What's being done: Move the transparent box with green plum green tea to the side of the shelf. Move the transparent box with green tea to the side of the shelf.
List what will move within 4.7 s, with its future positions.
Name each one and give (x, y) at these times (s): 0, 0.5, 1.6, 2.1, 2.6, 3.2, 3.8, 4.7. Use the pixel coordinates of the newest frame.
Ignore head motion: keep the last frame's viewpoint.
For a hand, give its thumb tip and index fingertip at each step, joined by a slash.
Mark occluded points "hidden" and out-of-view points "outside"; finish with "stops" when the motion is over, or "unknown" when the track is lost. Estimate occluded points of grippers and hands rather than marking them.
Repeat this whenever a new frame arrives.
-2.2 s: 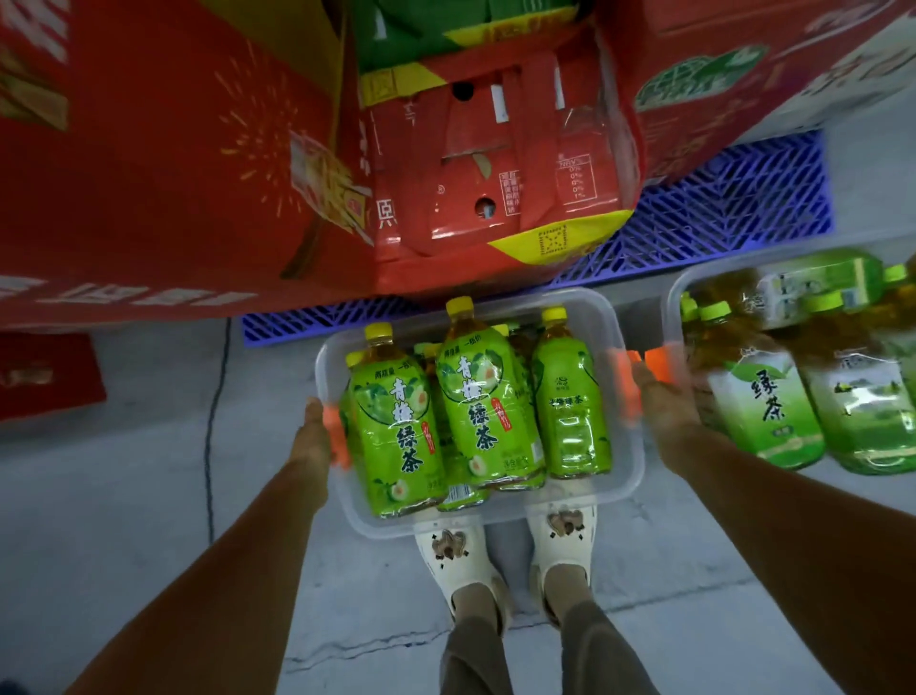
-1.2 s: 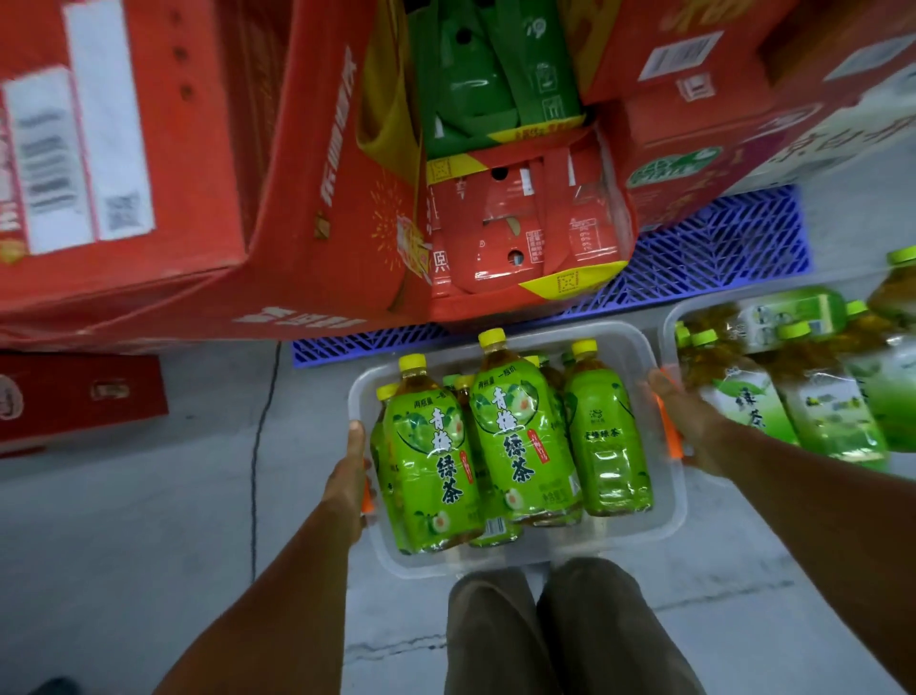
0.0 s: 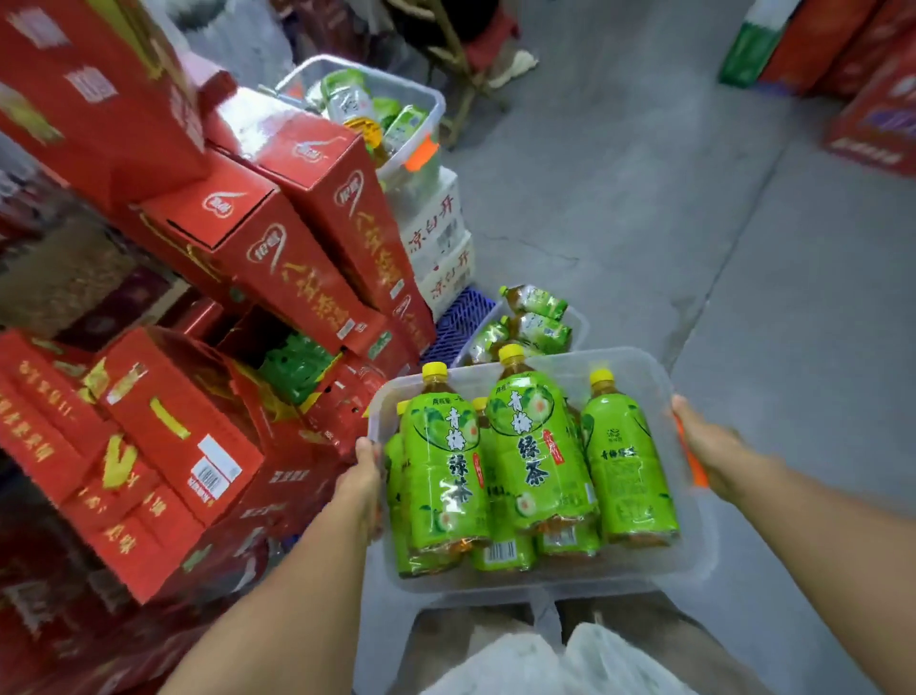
transparent box of green plum green tea: (535, 479) (765, 534) outside outside outside outside outside hidden
left hand: (357, 435)/(373, 474) (641, 369)/(627, 405) outside outside outside outside outside unknown
right hand: (675, 395)/(680, 439) outside outside outside outside outside outside unknown

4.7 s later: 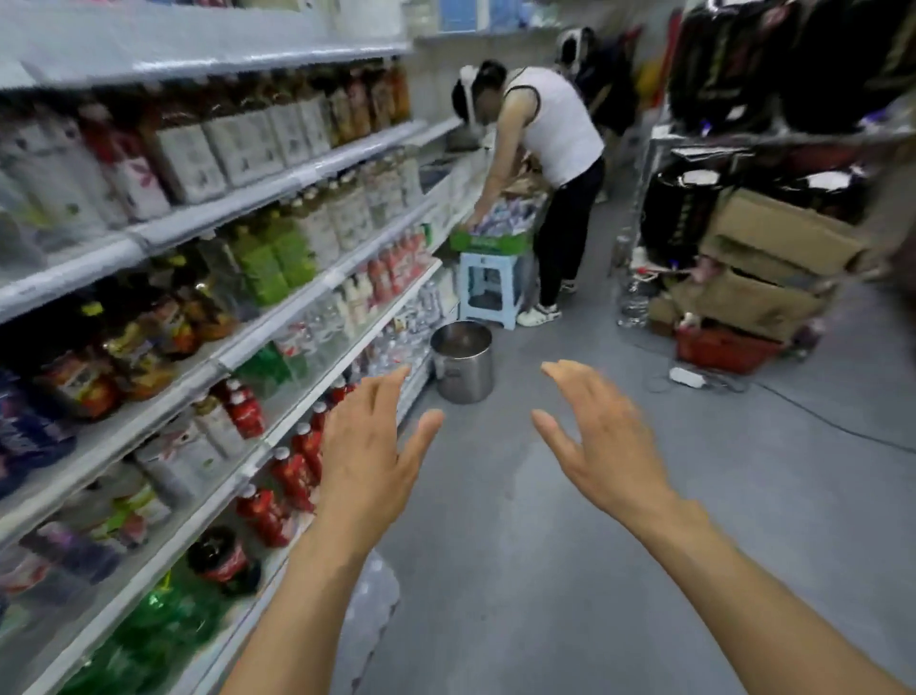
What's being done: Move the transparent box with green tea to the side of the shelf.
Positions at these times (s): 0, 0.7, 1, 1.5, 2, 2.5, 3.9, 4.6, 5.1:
left hand: (436, 405)/(409, 367) (891, 396)/(885, 348) outside outside outside outside outside outside outside
right hand: (537, 411)/(545, 374) outside outside outside outside outside outside outside outside

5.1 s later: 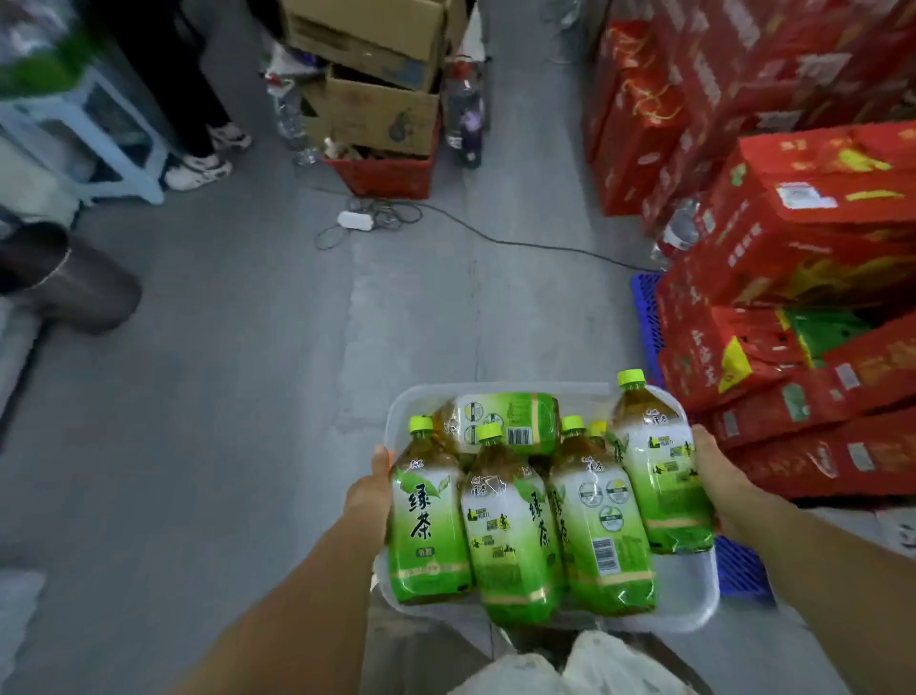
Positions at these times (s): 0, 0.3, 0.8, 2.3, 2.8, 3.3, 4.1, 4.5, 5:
transparent box of green-label green tea: (547, 504) (378, 512) (53, 558) outside outside outside outside outside hidden
left hand: (379, 444)/(395, 493) (170, 529)/(220, 562) outside outside outside outside outside outside outside
right hand: (701, 440)/(694, 481) (487, 388)/(517, 426) (57, 405)/(118, 436) outside outside outside outside outside outside

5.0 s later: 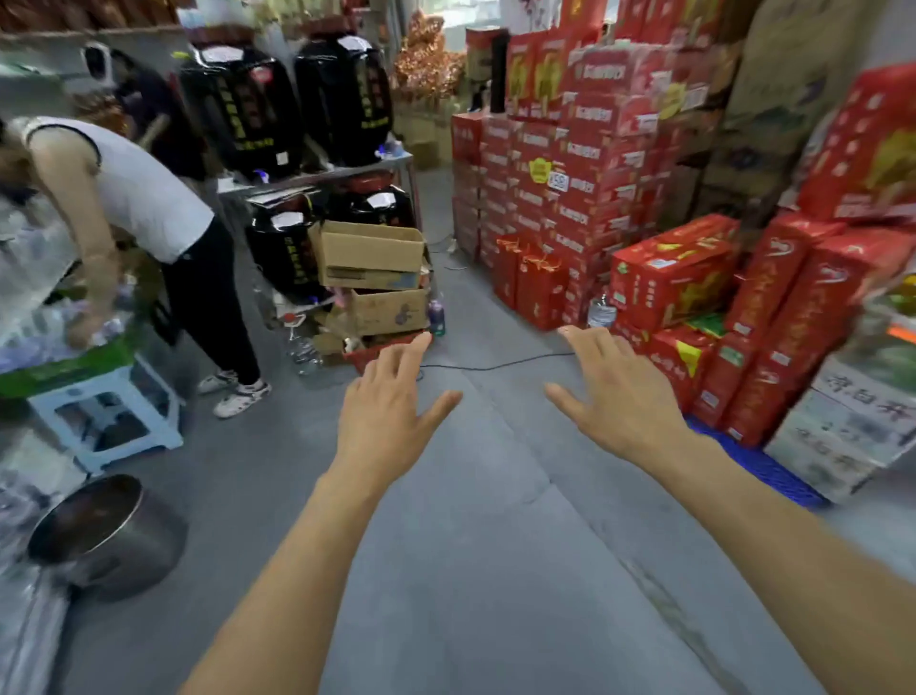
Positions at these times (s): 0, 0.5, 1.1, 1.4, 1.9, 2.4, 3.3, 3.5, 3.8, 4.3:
transparent box of white-label green tea: (890, 318) (890, 318) (890, 318) (890, 318) (890, 318) outside outside outside outside (872, 433)
left hand: (455, 387)/(422, 331) (739, 311)/(721, 271) (896, 281)/(875, 260) outside outside/(894, 274) (886, 311)/(887, 321) (907, 304)/(903, 336) (910, 302)/(900, 341) (907, 317)/(901, 360) (875, 433)/(884, 477)
right hand: (546, 385)/(565, 328) (865, 333)/(894, 302) outside outside outside outside outside outside outside (862, 323)/(852, 357)

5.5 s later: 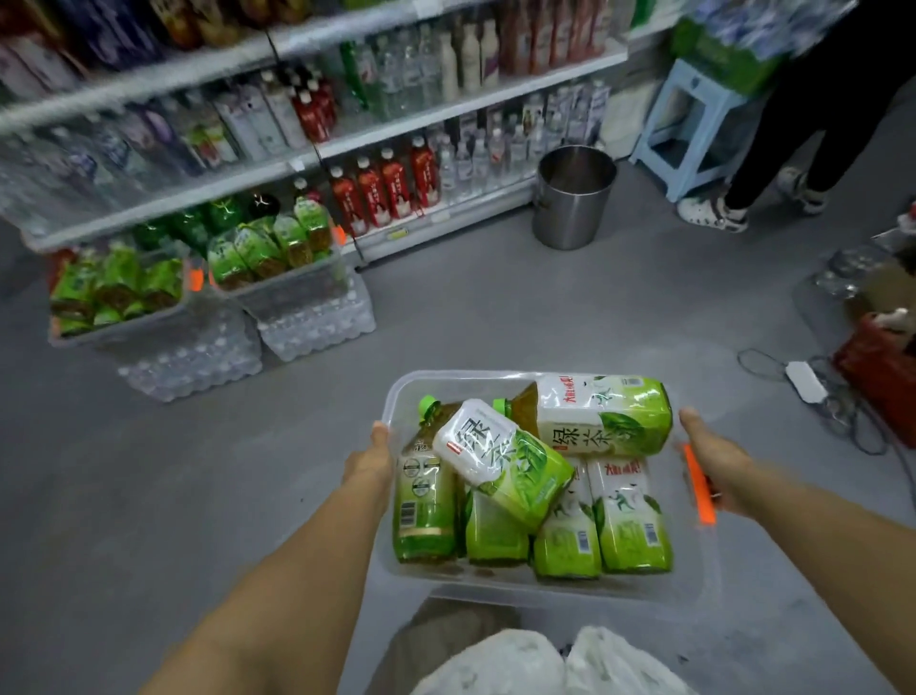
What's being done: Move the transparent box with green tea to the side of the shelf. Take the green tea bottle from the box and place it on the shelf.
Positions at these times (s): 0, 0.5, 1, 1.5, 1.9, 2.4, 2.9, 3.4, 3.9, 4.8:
transparent box of white-label green tea: (544, 484) (575, 248) (584, 143) (585, 99) (592, 111) (590, 117) stops
green tea bottle with white leaf label: (498, 461) (498, 461) (498, 461) (498, 461) (498, 461) (498, 461) (498, 461) (581, 104) (582, 102) (511, 56)
green tea bottle with white leaf label: (590, 414) (590, 414) (590, 414) (590, 414) (590, 414) (590, 414) (590, 414) (591, 86) (593, 89) (549, 25)
left hand: (374, 416)/(372, 462) (456, 212)/(454, 262) (481, 145)/(488, 181) (504, 104)/(509, 135) (526, 121)/(538, 143) (526, 126)/(535, 149) (557, 97)/(557, 102) (579, 90)/(578, 113) (584, 78)/(570, 116) (512, 21)/(497, 67)
right hand: (680, 403)/(680, 452) (671, 178)/(669, 234) (648, 81)/(658, 120) (631, 67)/(637, 82) (624, 83)/(632, 94) (617, 92)/(626, 104) (610, 61)/(614, 63) (599, 91)/(582, 79) (594, 97)/(587, 83) (548, 22)/(539, 38)

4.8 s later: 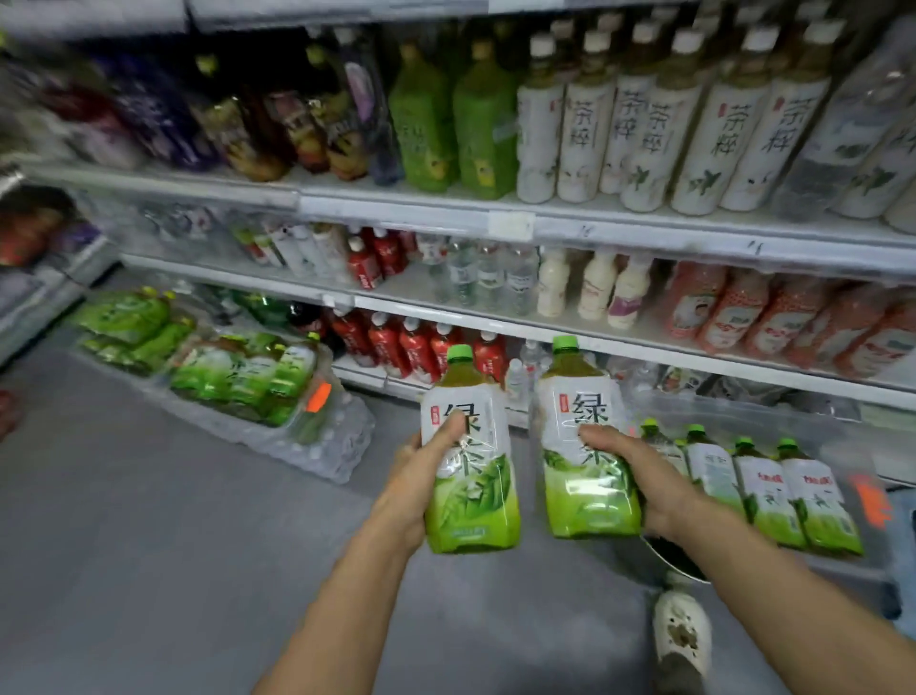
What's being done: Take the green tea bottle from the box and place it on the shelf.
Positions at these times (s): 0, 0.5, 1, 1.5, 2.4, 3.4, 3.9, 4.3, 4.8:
green tea bottle with white leaf label: (467, 456) (175, 352) outside outside outside outside outside outside outside
green tea bottle with white leaf label: (584, 444) (263, 308) (67, 126) outside outside outside outside outside outside
left hand: (480, 418)/(466, 433) (136, 295)/(210, 335) outside outside outside outside outside outside outside
right hand: (571, 450)/(559, 445) (236, 292)/(265, 312) (37, 109)/(64, 133) outside outside outside outside outside outside

